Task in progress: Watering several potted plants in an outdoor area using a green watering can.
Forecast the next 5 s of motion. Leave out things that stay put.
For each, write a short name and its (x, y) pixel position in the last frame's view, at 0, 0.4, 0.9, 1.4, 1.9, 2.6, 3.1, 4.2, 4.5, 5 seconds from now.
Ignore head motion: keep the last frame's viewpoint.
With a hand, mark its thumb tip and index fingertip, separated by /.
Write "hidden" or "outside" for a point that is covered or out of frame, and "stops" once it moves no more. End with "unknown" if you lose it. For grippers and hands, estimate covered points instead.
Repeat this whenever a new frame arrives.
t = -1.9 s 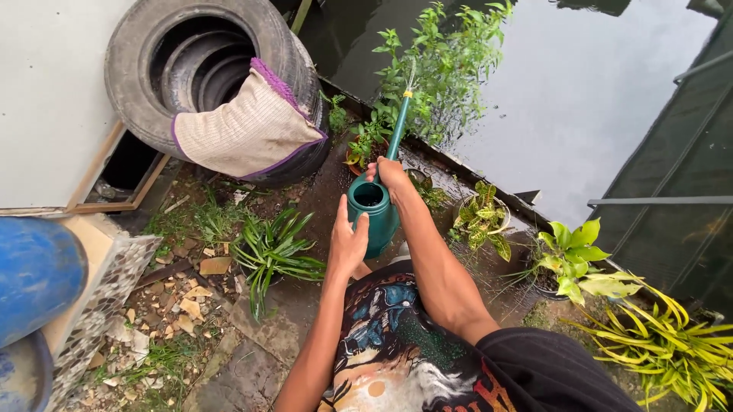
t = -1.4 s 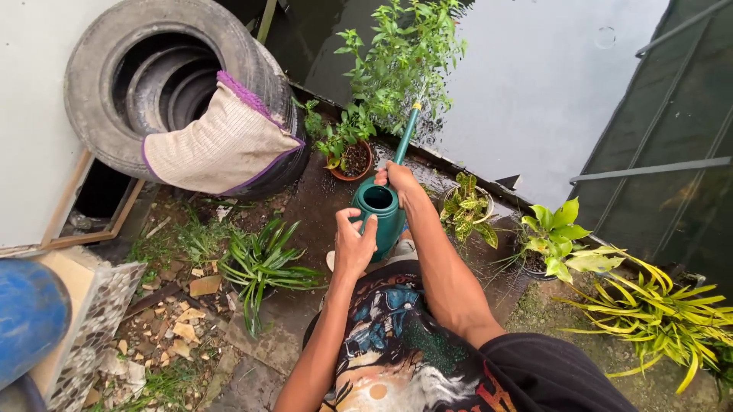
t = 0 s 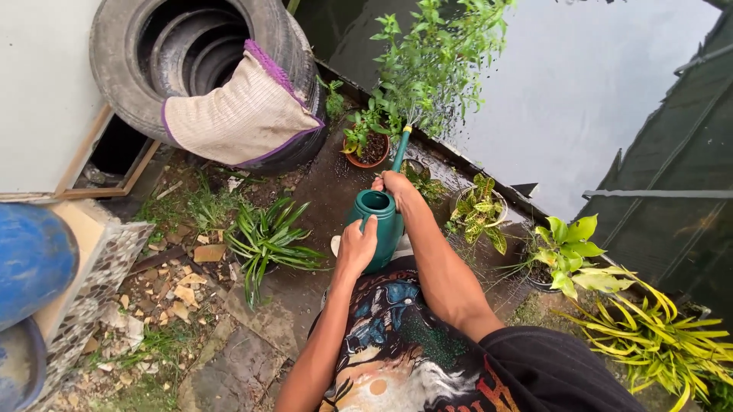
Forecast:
green watering can: (377, 220) (404, 203) (419, 174) (405, 177) (383, 188) (373, 198) (374, 199) (342, 238) (354, 235) (348, 228)
left hand: (369, 216)/(370, 238) (395, 205)/(392, 228) (415, 184)/(411, 209) (402, 181)/(404, 201) (379, 189)/(382, 214) (367, 198)/(370, 222) (367, 199)/(368, 223) (326, 238)/(332, 248) (338, 237)/(342, 255) (331, 231)/(333, 252)
right hand: (380, 173)/(372, 181) (414, 151)/(405, 159) (438, 116)/(427, 126) (411, 121)/(401, 132) (378, 135)/(372, 144) (368, 151)/(362, 160) (373, 150)/(368, 159) (346, 193)/(340, 200) (361, 189)/(354, 195) (355, 182)/(349, 189)

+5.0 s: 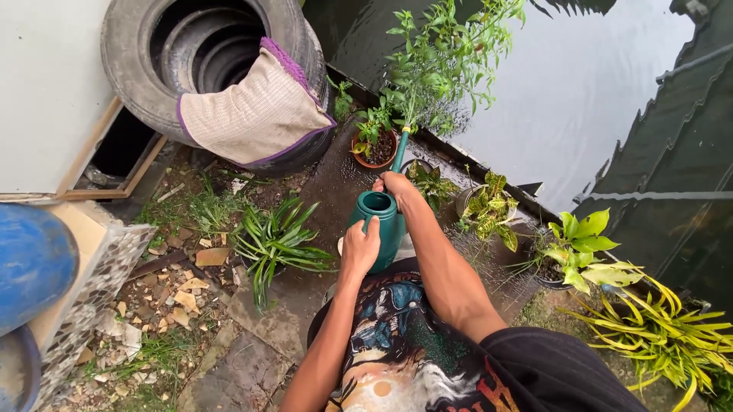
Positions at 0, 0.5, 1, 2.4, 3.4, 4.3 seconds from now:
green watering can: (378, 220) (414, 188) (408, 197) (439, 175) (428, 189) (390, 213)
left hand: (369, 219)/(369, 241) (413, 189)/(408, 213) (408, 194)/(405, 217) (443, 176)/(441, 196) (433, 184)/(431, 204) (385, 210)/(388, 229)
right hand: (379, 175)/(372, 183) (425, 138)/(416, 146) (410, 153)/(404, 160) (444, 125)/(435, 133) (426, 149)/(418, 157) (386, 170)/(380, 178)

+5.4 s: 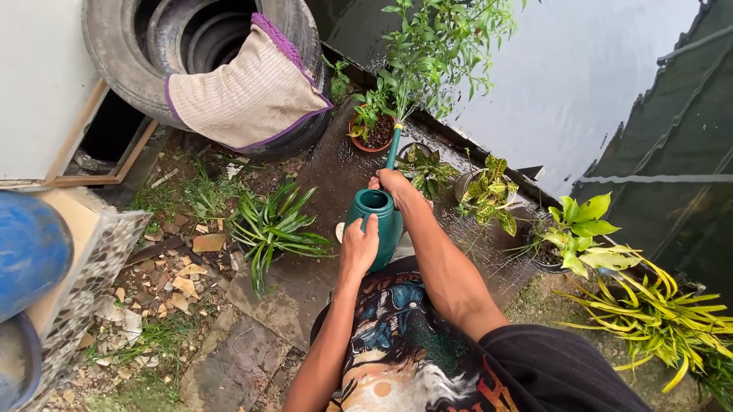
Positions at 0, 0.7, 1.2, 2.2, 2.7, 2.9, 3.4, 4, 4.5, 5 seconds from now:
green watering can: (374, 219) (382, 193) (390, 178) (415, 162) (452, 131) (438, 148) (456, 136) (458, 147) (428, 161) (407, 176)
left hand: (369, 217)/(372, 233) (382, 197)/(384, 216) (392, 181)/(395, 199) (419, 164)/(418, 185) (460, 132)/(449, 158) (446, 147)/(438, 170) (467, 138)/(459, 160) (472, 144)/(464, 166) (442, 151)/(435, 172) (413, 169)/(412, 190)
right hand: (374, 172)/(368, 180) (385, 139)/(377, 148) (382, 122)/(377, 133) (420, 112)/(412, 121) (465, 78)/(455, 88) (443, 101)/(435, 110) (464, 86)/(453, 95) (463, 103)/(454, 111) (424, 118)/(417, 126) (400, 133)/(393, 141)

